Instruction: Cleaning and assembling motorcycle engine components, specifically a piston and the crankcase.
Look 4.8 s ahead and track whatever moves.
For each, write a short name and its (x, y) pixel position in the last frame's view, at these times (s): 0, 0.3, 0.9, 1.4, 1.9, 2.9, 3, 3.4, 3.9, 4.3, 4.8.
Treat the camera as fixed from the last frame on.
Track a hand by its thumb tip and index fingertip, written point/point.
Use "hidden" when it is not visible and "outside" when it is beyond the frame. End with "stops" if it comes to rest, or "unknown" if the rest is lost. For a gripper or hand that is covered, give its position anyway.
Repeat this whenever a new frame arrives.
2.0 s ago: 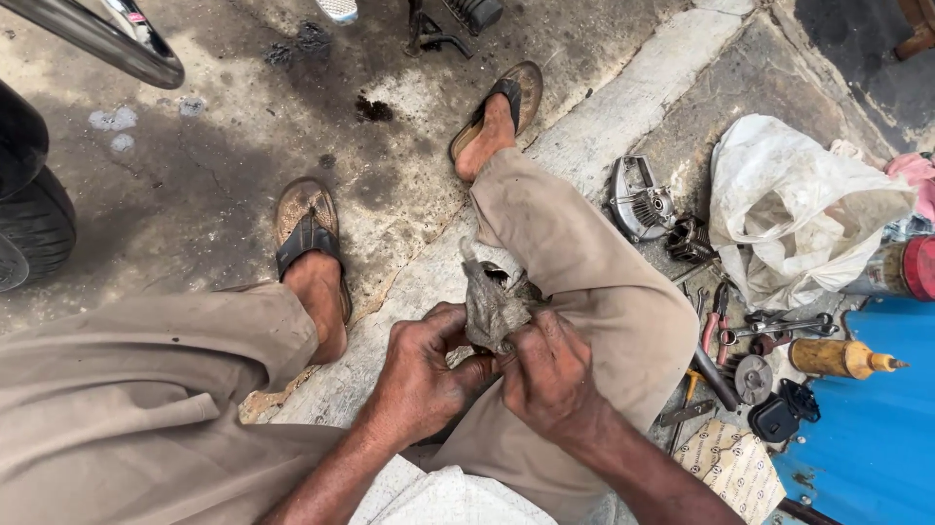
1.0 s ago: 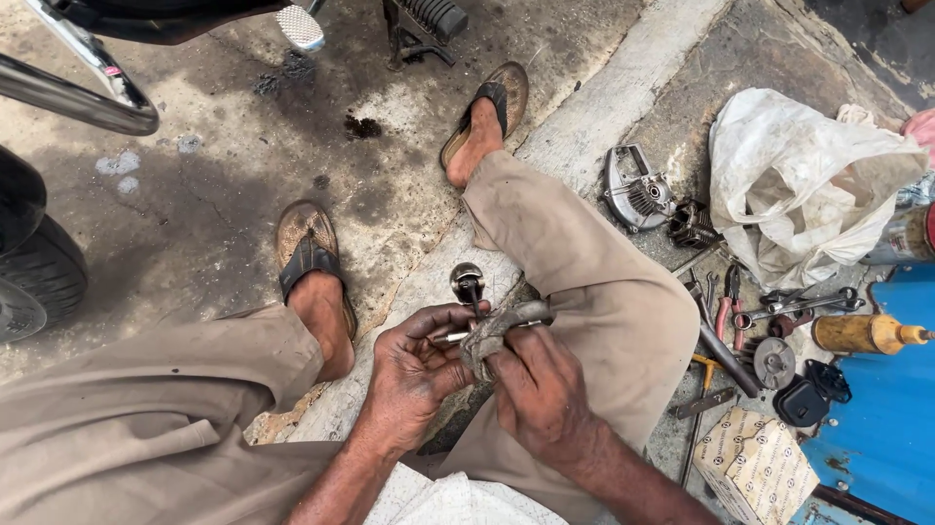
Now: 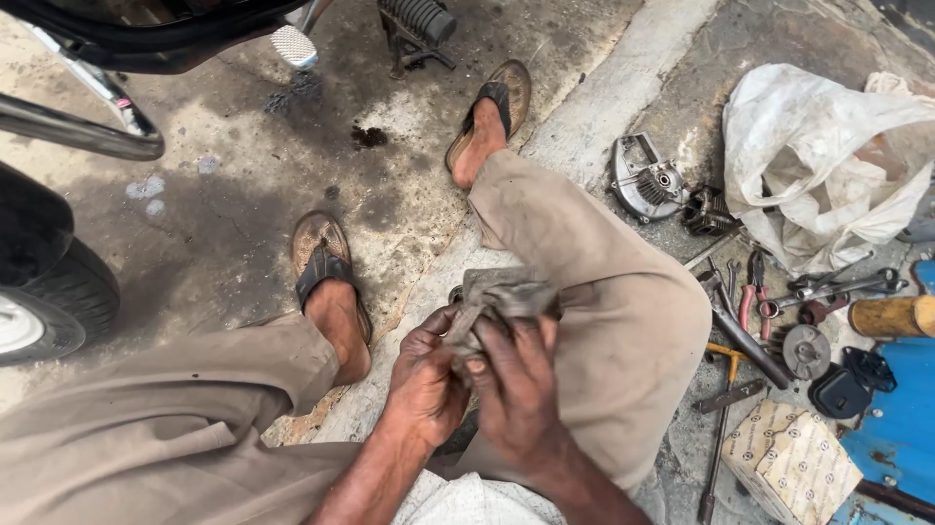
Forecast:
dirty grey rag: (500, 303) (470, 292) (478, 333) (510, 342) (589, 466) hidden hidden hidden hidden hidden hidden
crankshaft with piston: (462, 354) (476, 348) (491, 388) (486, 398) outside outside (887, 476) (704, 306) (758, 242) stops
left hand: (466, 332)/(471, 316) (456, 341)/(475, 327) (478, 360)/(493, 359) (447, 363)/(468, 346) (486, 421)/(519, 368) (752, 450)/(766, 413) (731, 453)/(759, 423) (633, 308)/(631, 294) (616, 194)/(645, 218) (807, 190)/(871, 250) (749, 280)/(757, 288)
right hand: (494, 334)/(487, 303) (504, 290)/(497, 292) (491, 338)/(489, 323) (480, 425)/(505, 340) (549, 490)/(603, 452) outside (737, 472)/(752, 440) (657, 295)/(648, 301) (871, 421)/(877, 411) outside (755, 322)/(745, 309)

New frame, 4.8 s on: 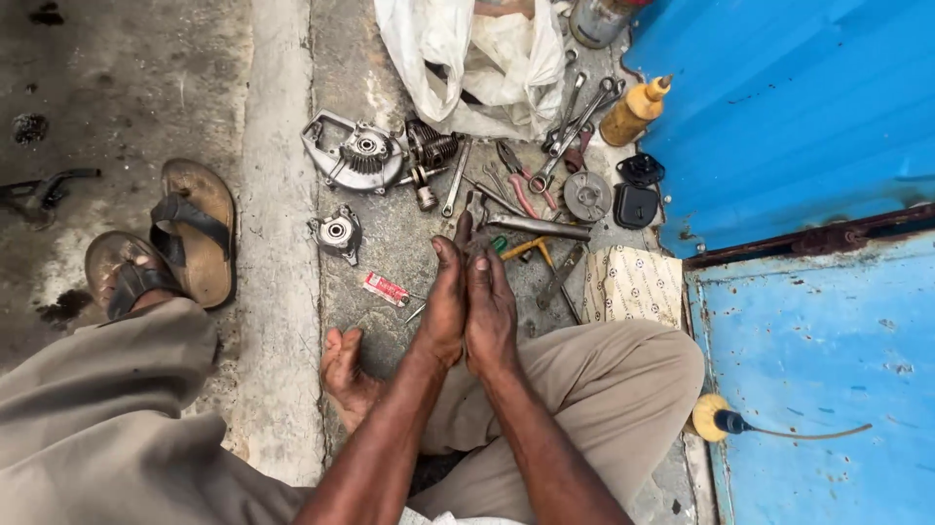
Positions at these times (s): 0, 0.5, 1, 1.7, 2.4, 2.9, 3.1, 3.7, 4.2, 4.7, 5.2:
dirty grey rag: hidden (460, 225) (478, 254) (466, 273) (455, 290) stops
small crankcase half with bearing: (337, 233) (337, 233) (337, 233) (337, 233) (337, 233) (291, 258) (373, 264) (393, 255) stops
yellow oil bottle with blue cap and long spout: (711, 417) (711, 417) (711, 417) (711, 417) (711, 417) (672, 390) (757, 414) (641, 330) (625, 285) (626, 283) (620, 288)
left hand: (435, 240)/(473, 212) (392, 250)/(463, 234) (461, 291)/(480, 278) (432, 289)/(410, 256) (343, 278)/(270, 256) (325, 276)/(283, 244) (378, 299)/(344, 227) (355, 242)/(369, 215) (362, 242)/(376, 217) stops
right hand: (484, 253)/(485, 230) (477, 237)/(462, 228) (488, 233)/(476, 233) (447, 296)/(426, 293) (593, 362)/(588, 349) (656, 387)/(702, 391) (682, 385)/(722, 377) (638, 371)/(657, 278) (645, 333)/(633, 230) (645, 331)/(635, 234) (642, 334)/(630, 239)

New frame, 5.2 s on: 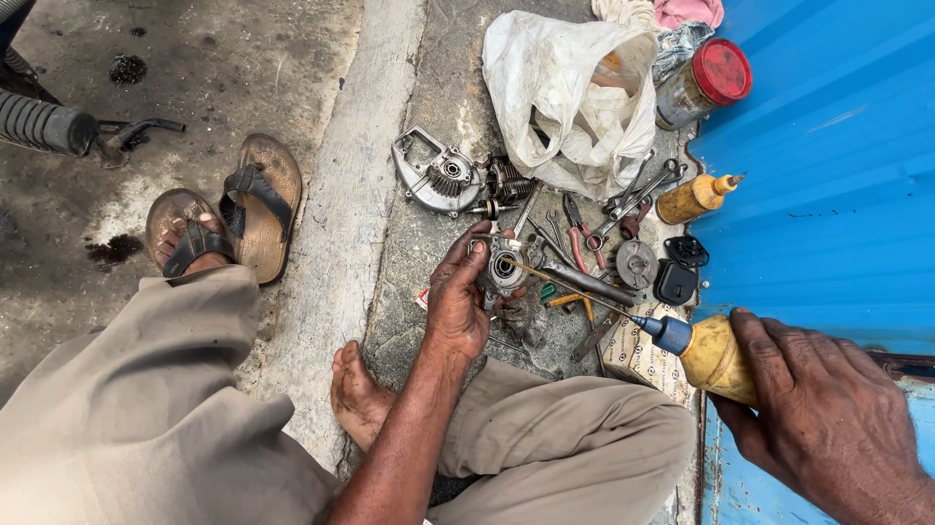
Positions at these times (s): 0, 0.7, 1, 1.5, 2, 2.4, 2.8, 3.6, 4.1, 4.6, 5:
yellow oil bottle with blue cap and long spout: (719, 359) (730, 356) (735, 352) (739, 351) (743, 351) (745, 353) (746, 356) (744, 367) (737, 378) (734, 384) (740, 374)
right hand: (731, 409)/(748, 315) (736, 404)/(763, 312) (743, 401)/(768, 313) (748, 405)/(772, 312) (751, 406)/(777, 312) (753, 407)/(779, 314) (757, 408)/(781, 316) (760, 413)/(774, 324) (751, 423)/(765, 335) (751, 436)/(762, 346) (755, 428)/(773, 337)

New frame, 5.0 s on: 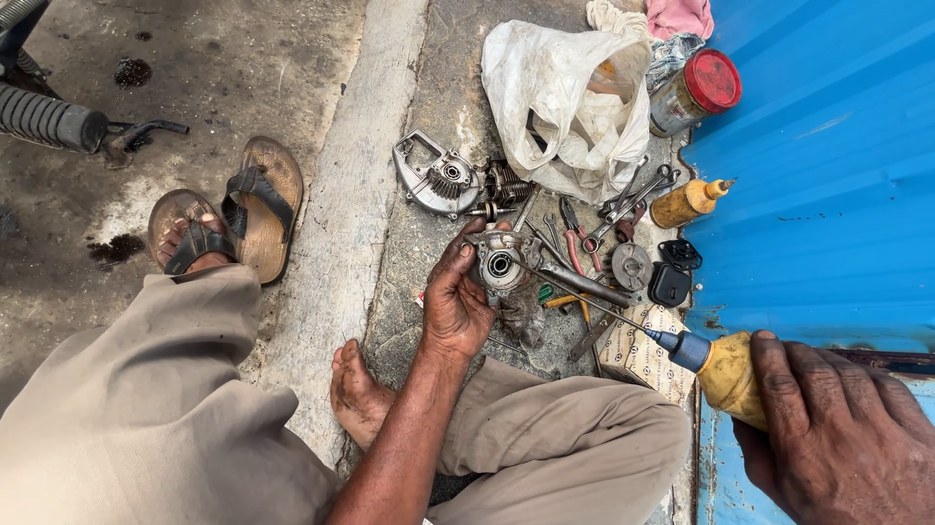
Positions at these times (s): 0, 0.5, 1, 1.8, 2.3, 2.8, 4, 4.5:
crankshaft with piston: (491, 210) (491, 210) (491, 210) (491, 210) (491, 210) (491, 210) (558, 350) hidden
small crankcase half with bearing: (503, 264) (505, 265) (506, 264) (486, 254) (462, 234) (410, 221) (486, 261) (599, 364)
yellow oil bottle with blue cap and long spout: (735, 376) (718, 373) (718, 381) (748, 407) outside outside stops
left hand: (469, 249)/(481, 223) (473, 249)/(483, 224) (474, 249)/(484, 222) (451, 235)/(472, 215) (428, 222)/(446, 198) (350, 207)/(383, 187) (451, 231)/(491, 197) (617, 399)/(571, 296)
right hand: (750, 430)/(767, 339) (730, 428)/(749, 336) (728, 431)/(746, 345) (714, 444)/(778, 377) (685, 520)/outside (605, 414)/(615, 398) (581, 364)/(561, 334) (591, 357)/(569, 337)

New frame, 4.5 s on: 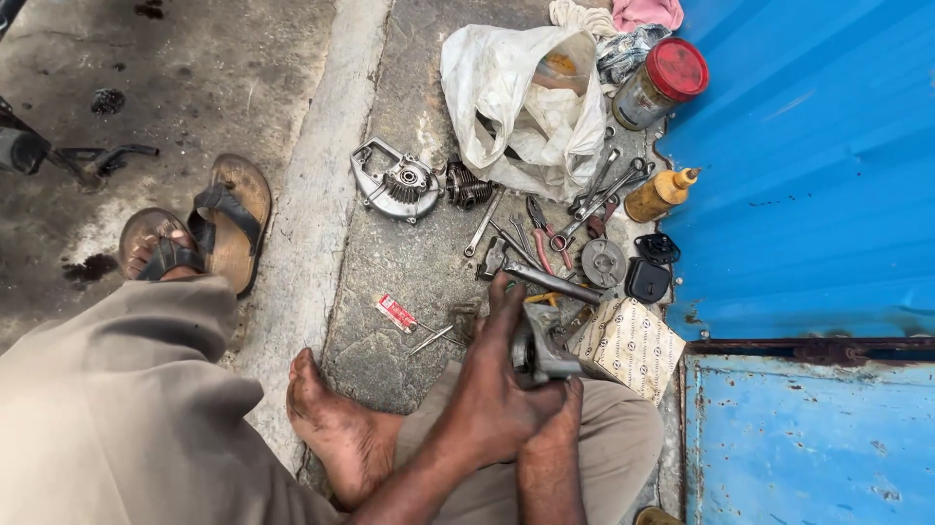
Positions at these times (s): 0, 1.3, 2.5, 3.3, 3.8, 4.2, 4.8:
crankshaft with piston: hidden (531, 348) (563, 361) (525, 359) (516, 364) stops
small crankcase half with bearing: (538, 350) (449, 327) (454, 353) (441, 323) (457, 331) stops
left hand: (557, 385)/(508, 283) (405, 320)/(471, 287) (403, 350)/(478, 305) (389, 319)/(462, 281) (417, 327)/(470, 292) (418, 317)/(474, 295) (430, 298)/(460, 296)
right hand: (554, 349)/(532, 330) (524, 387)/(549, 355) (579, 371)/(553, 363) (541, 367)/(517, 362) (533, 378)/(539, 350) (522, 389)/(531, 353) (539, 354)/(524, 341)

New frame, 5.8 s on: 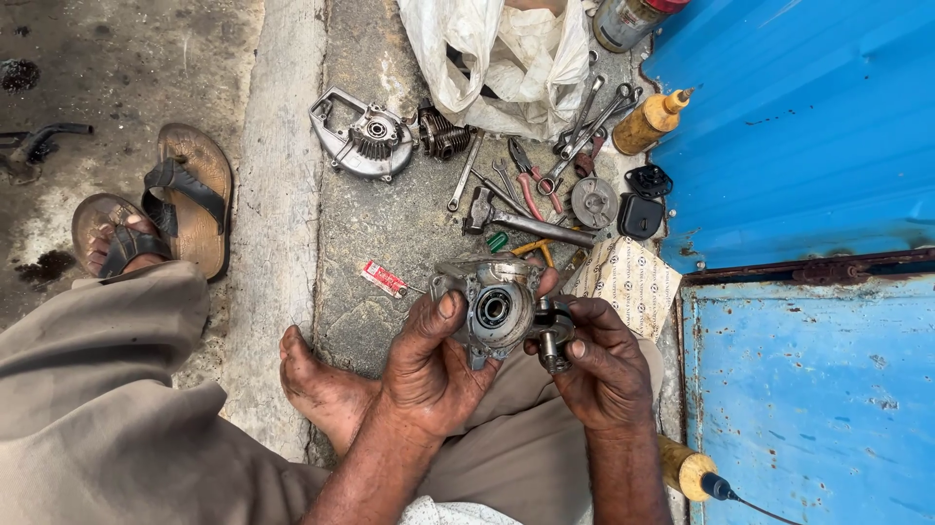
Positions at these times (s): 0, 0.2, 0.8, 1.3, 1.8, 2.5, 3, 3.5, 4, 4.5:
crankshaft with piston: (552, 330) (539, 332) (514, 343) (520, 361) (518, 369) (550, 328) (561, 343) (559, 347) (548, 332) (537, 334)
small crankcase half with bearing: (492, 308) (487, 303) (472, 295) (488, 311) (485, 311) (483, 291) (500, 306) (495, 301) (494, 296) (477, 289)
left hand: (447, 297)/(505, 266) (443, 295)/(503, 263) (431, 280)/(494, 261) (453, 301)/(512, 276) (450, 294)/(504, 277) (483, 316)/(478, 247) (525, 351)/(461, 241) (532, 355)/(435, 245) (528, 333)/(429, 238) (515, 331)/(413, 238)
right hand: (574, 346)/(572, 308) (558, 353)/(563, 316) (535, 355)/(533, 325) (536, 369)/(550, 317) (541, 391)/(522, 326) (583, 322)/(563, 299) (578, 325)/(568, 309) (570, 316)/(561, 312) (563, 310)/(547, 307) (553, 321)/(532, 314)

